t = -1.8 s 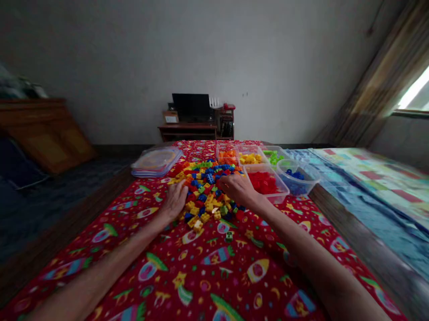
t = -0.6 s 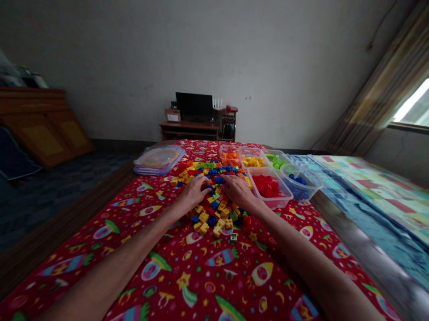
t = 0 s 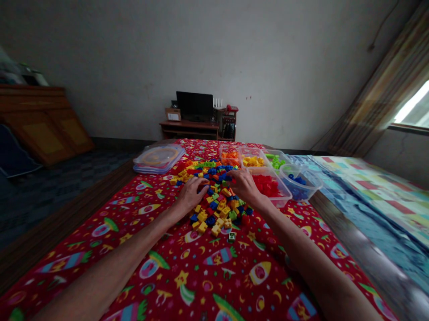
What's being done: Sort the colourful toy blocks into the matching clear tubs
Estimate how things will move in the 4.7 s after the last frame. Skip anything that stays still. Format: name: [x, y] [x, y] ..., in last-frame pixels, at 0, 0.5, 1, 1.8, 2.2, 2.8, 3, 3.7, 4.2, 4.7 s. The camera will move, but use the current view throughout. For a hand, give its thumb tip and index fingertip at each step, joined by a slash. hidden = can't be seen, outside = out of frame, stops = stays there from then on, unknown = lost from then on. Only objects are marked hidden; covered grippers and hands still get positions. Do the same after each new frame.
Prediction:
blue toy block: hidden [226, 179] [258, 157] hidden hidden hidden hidden hidden hidden hidden
blue toy block: hidden hidden hidden hidden hidden hidden hidden [218, 180] [277, 155] hidden
left hand: [208, 186]/[209, 184] [208, 186]/[208, 184] [206, 185]/[208, 186] [206, 186]/[208, 184] [208, 187]/[209, 184] [205, 193]/[205, 188] [201, 193]/[206, 188] [216, 183]/[215, 187] [205, 192]/[211, 191] [206, 195]/[211, 193]
right hand: [229, 183]/[225, 176] [228, 184]/[224, 176] [262, 159]/[260, 157] [244, 175]/[240, 180] [232, 198]/[233, 198] [232, 191]/[232, 193] [231, 190]/[231, 195] [220, 191]/[216, 180] [276, 158]/[275, 156] [278, 163]/[277, 165]

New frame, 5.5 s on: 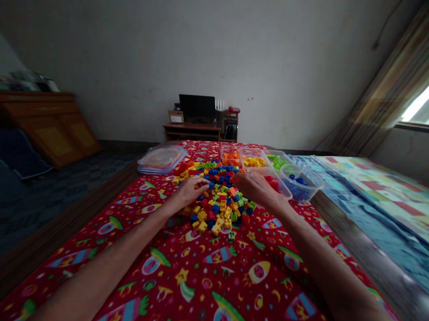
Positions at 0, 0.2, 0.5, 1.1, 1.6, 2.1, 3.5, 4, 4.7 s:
blue toy block: [210, 185] [219, 184] [247, 166] hidden hidden hidden hidden hidden hidden
orange toy block: hidden hidden hidden hidden [220, 191] [235, 148] hidden hidden hidden
green toy block: hidden hidden hidden hidden hidden hidden [216, 191] [214, 183] [265, 155]
left hand: [210, 185]/[209, 185] [217, 186]/[217, 187] [208, 181]/[207, 185] [205, 187]/[203, 178] [221, 190]/[216, 184] [222, 203]/[224, 194] [221, 196]/[216, 189] [217, 187]/[213, 183] [221, 195]/[220, 194]
right hand: [240, 182]/[238, 186] [223, 192]/[218, 182] [245, 172]/[244, 169] [280, 160]/[278, 157] [226, 192]/[226, 196] [236, 150]/[238, 149] [221, 195]/[217, 194] [220, 188]/[217, 177] [261, 157]/[261, 154]

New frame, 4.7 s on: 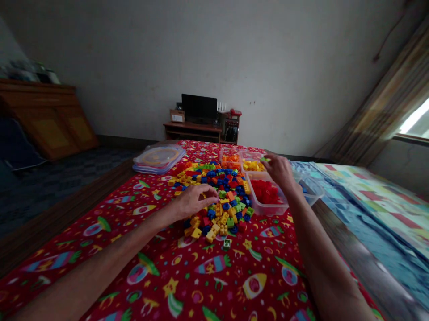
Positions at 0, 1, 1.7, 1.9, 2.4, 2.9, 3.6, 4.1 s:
orange toy block: hidden hidden [233, 193] [234, 185] [240, 165] hidden hidden hidden
yellow toy block: hidden hidden hidden hidden hidden hidden [212, 188] [235, 183]
left hand: [219, 199]/[218, 198] [212, 198]/[215, 193] [201, 188]/[203, 181] [200, 189]/[203, 177] [203, 191]/[208, 188] [202, 190]/[206, 182] [204, 193]/[205, 184] [205, 194]/[205, 193]
right hand: [262, 162]/[262, 159] [232, 194]/[228, 192] [236, 193]/[234, 194] [239, 186]/[239, 186] [244, 166]/[241, 164] [224, 178]/[222, 183] [217, 191]/[218, 194] [239, 185]/[240, 188]

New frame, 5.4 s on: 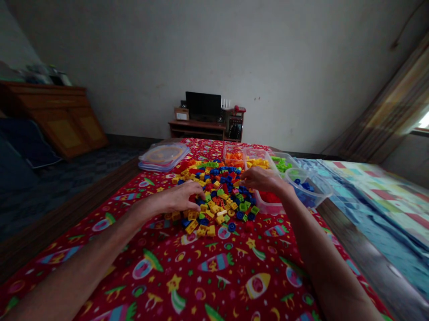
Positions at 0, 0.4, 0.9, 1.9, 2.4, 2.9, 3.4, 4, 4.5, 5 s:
yellow toy block: hidden hidden hidden hidden hidden hidden [216, 185] [235, 170] hidden hidden
left hand: [201, 208]/[203, 201] [205, 202]/[203, 205] [210, 186]/[205, 188] [214, 180]/[215, 190] [215, 210]/[219, 205] [216, 201]/[212, 197] [209, 191]/[210, 178] [212, 190]/[216, 184] [214, 186]/[208, 195] [217, 189]/[212, 188]
right hand: [240, 183]/[246, 188] [260, 157]/[260, 152] [218, 190]/[220, 192] [217, 190]/[218, 187] [257, 161]/[258, 158] [237, 182]/[235, 187] [219, 189]/[215, 183] [234, 174]/[233, 172] [226, 181]/[217, 176] [217, 183]/[216, 182]

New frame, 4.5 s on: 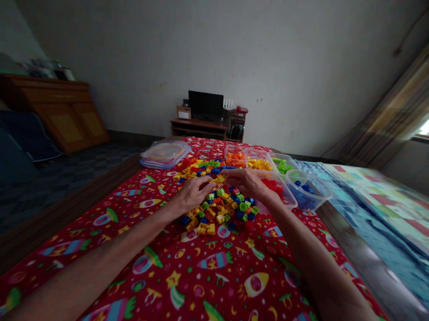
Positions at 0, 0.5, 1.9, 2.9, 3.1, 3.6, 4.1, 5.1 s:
left hand: [216, 185]/[210, 193] [218, 188]/[213, 187] [200, 179]/[202, 179] [194, 177]/[198, 176] [205, 180]/[210, 176] [193, 176]/[197, 173] [199, 186]/[204, 182] [198, 187]/[204, 183]
right hand: [227, 181]/[219, 175] [219, 182]/[217, 181] [247, 155]/[246, 155] [210, 197]/[209, 198] [228, 182]/[225, 186] [232, 180]/[228, 182] [225, 190]/[223, 186] [262, 169]/[258, 172]

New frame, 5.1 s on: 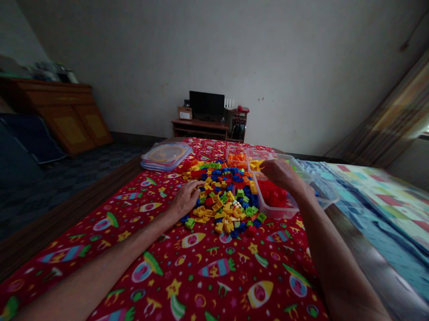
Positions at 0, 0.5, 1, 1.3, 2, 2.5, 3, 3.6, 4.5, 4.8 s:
left hand: [200, 189]/[205, 185] [204, 194]/[214, 188] [205, 193]/[211, 187] [203, 191]/[209, 183] [210, 194]/[212, 188] [214, 201]/[215, 193] [212, 195]/[214, 186] [208, 187]/[206, 184] [209, 194]/[207, 198] [209, 192]/[204, 198]
right hand: [265, 171]/[261, 174] [237, 189]/[233, 191] [240, 173]/[242, 180] [265, 165]/[269, 173] [232, 190]/[221, 183] [233, 184]/[233, 185] [230, 186]/[225, 186] [243, 175]/[238, 176] [230, 195]/[223, 197] [217, 199]/[217, 201]

